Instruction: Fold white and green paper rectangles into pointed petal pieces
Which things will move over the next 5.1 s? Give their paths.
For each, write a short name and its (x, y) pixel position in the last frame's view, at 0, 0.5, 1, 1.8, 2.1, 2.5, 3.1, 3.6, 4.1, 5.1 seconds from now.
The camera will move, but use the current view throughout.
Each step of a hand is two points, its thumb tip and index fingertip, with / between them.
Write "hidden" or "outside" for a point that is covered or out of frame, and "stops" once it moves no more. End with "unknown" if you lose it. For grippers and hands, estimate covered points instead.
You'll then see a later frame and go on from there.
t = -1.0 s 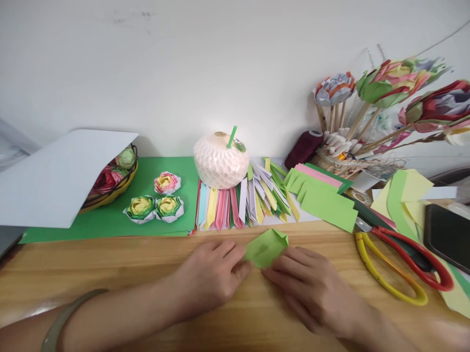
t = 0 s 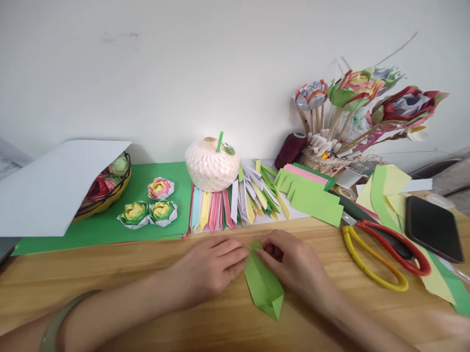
green folded paper petal: (264, 282) (262, 282) (261, 283) (263, 280) (263, 279) (253, 249) (251, 251) (251, 249) stops
left hand: (243, 266)/(249, 260) (245, 263)/(252, 257) (242, 267)/(253, 256) (239, 265)/(251, 255) (238, 264)/(248, 256) (241, 262)/(236, 260) (237, 259)/(233, 264) (236, 253)/(233, 259) (242, 260)/(238, 260) (242, 249)/(238, 260)
right hand: (262, 248)/(266, 255) (265, 253)/(256, 255) (261, 262)/(260, 264) (272, 259)/(253, 255) (279, 252)/(272, 264) (282, 249)/(270, 244) (279, 259)/(269, 260) (276, 253)/(270, 259) stops

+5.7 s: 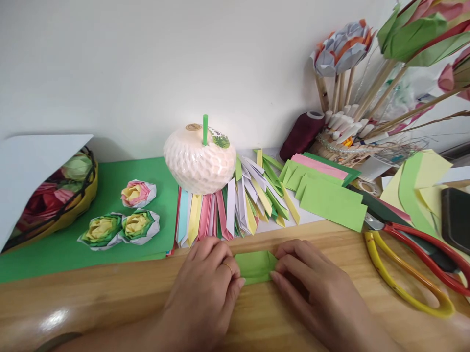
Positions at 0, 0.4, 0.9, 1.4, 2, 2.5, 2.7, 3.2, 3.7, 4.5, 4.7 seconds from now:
green folded paper petal: (254, 266) (253, 267) (254, 267) (253, 267) (253, 267) (252, 271) (252, 270) (251, 270) (248, 272) (253, 272) (254, 291)
left hand: (238, 271)/(237, 285) (235, 267)/(235, 281) (234, 267)/(233, 279) (234, 270)/(233, 282) (246, 272)/(249, 279) (240, 299)/(246, 284) (236, 292)/(242, 281) (230, 294)/(236, 284) (223, 291)/(228, 286) (228, 285)/(237, 267) (244, 310)/(248, 295)
right hand: (280, 270)/(277, 281) (279, 272)/(278, 285) (279, 269)/(279, 280) (280, 268)/(282, 279) (281, 274)/(270, 283) (293, 290)/(270, 299) (298, 287)/(272, 302) (302, 285)/(274, 300) (312, 283)/(280, 289) (274, 304)/(264, 296) (275, 348)/(257, 325)

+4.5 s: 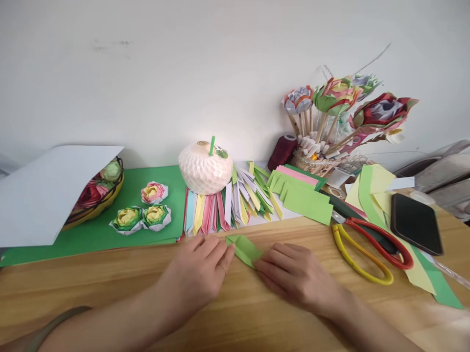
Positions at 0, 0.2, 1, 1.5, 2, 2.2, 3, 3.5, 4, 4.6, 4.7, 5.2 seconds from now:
green folded paper petal: (245, 250) (246, 261) (245, 258) (245, 255) (244, 253) stops
left hand: (227, 258)/(234, 247) (239, 274)/(241, 269) (232, 261)/(232, 258) (230, 252)/(229, 262) (228, 253)/(226, 261) (227, 250)/(226, 260) (225, 248)/(224, 256) (226, 248)/(222, 255) (225, 249)/(223, 253) (235, 266)/(243, 254) (237, 270)/(243, 254) (235, 283)/(235, 259)
right hand: (260, 272)/(254, 269) (260, 293)/(247, 284) (263, 260)/(257, 260) (263, 258)/(263, 267) (262, 257)/(262, 265) (263, 254)/(263, 264) (263, 252)/(263, 262) (264, 253)/(264, 263) (265, 255)/(265, 259) (261, 264)/(249, 253) (256, 276)/(244, 252) (263, 279)/(247, 246)

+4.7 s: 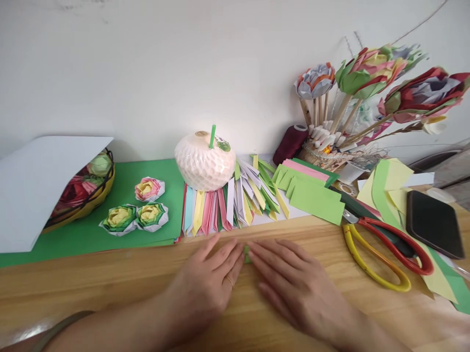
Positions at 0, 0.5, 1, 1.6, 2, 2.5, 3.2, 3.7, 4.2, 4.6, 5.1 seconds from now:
green folded paper petal: (247, 254) (246, 253) (245, 260) (246, 260) (242, 259) (239, 258) (242, 264) (247, 258) (247, 266) (239, 245) (250, 258)
left hand: (240, 277)/(247, 257) (239, 289)/(238, 262) (238, 272)/(235, 272) (232, 256)/(230, 267) (229, 260)/(229, 259) (232, 260)/(236, 256) (243, 265)/(243, 271) (233, 254)/(240, 256) (241, 265)/(242, 275) (229, 249)/(229, 255) (237, 260)/(237, 262)
right hand: (261, 282)/(248, 256) (268, 284)/(251, 248) (265, 272)/(254, 261) (260, 260)/(260, 271) (257, 250)/(256, 260) (253, 263)/(258, 270) (253, 269)/(252, 285) (259, 257)/(268, 285) (253, 267)/(254, 287) (270, 245)/(274, 258) (266, 256)/(268, 272)

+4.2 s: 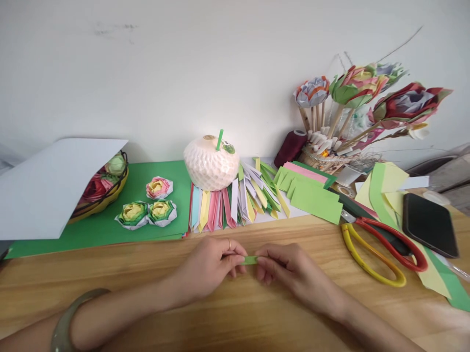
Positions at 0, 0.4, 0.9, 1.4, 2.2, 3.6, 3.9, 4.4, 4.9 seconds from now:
green folded paper petal: (250, 260) (243, 241) (253, 253) (294, 188) (266, 196) stops
green paper rectangle: (316, 202) (316, 202) (316, 202) (316, 202) (317, 198) (261, 261) stops
left hand: (245, 258)/(246, 267) (234, 243)/(233, 250) (241, 253)/(241, 256) (237, 239)/(233, 248) (240, 245)/(237, 254) (242, 270)/(247, 277) (238, 254)/(242, 265) (237, 250)/(237, 262) (233, 257)/(237, 256)
right hand: (256, 259)/(257, 279) (272, 239)/(276, 253) (268, 249)/(270, 265) (313, 196)/(301, 195) (323, 206)/(328, 192) (287, 265)/(281, 269) (285, 254)/(287, 263) (284, 256)/(285, 258) (285, 252)/(287, 252)

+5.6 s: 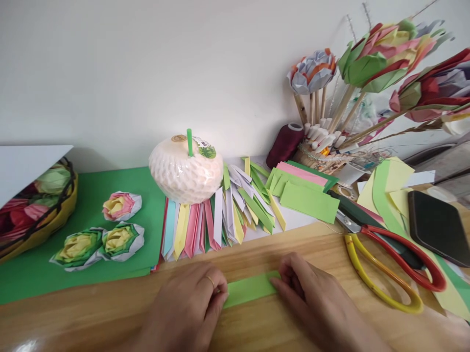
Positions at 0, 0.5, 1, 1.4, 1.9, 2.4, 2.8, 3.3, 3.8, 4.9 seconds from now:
green paper rectangle: (251, 288) (253, 287) (258, 281) (251, 288) (244, 290) (250, 289) (250, 287) (248, 287) (251, 332) (228, 278)
left hand: (215, 286)/(218, 299) (224, 289)/(235, 293) (234, 311)/(252, 292) (229, 334)/(241, 298) (219, 349)/(224, 311) (224, 337)/(230, 312) (217, 310)/(233, 296) (200, 310)/(215, 302) (204, 312)/(234, 292) (213, 282)/(226, 233)
right hand: (277, 277)/(287, 285) (278, 275)/(284, 285) (271, 349)/(258, 294) (274, 340)/(259, 293) outside/(250, 300) (283, 332)/(272, 292) (286, 331)/(272, 293) (292, 303)/(280, 272) (282, 325)/(253, 309) (239, 289)/(218, 269)

